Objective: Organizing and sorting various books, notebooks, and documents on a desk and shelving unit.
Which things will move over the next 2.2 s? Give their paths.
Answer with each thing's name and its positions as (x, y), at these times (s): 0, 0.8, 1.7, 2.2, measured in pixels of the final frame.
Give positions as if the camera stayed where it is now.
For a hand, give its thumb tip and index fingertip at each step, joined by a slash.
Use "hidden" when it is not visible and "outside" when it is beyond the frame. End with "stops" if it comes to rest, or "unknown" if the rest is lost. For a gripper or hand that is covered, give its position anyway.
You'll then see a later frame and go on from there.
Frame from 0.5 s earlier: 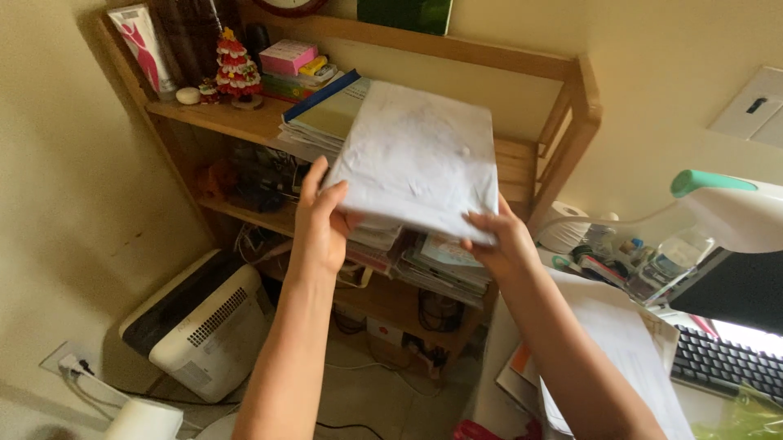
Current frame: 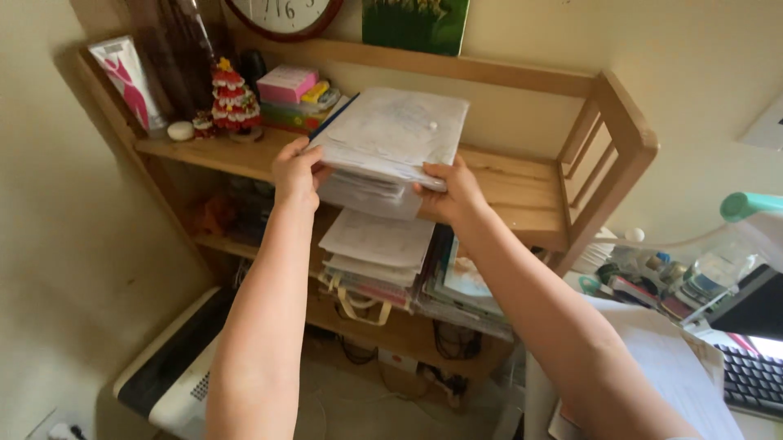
thick stack of wrinkled white papers: (391, 132) (374, 138) (374, 138) hidden
left hand: (317, 146)/(308, 136) (299, 153)/(282, 144) (549, 355)/(531, 320) (552, 366)/(532, 333)
right hand: (428, 163)/(435, 146) (417, 172)/(436, 163) (660, 366)/(672, 342) (657, 392)/(662, 357)

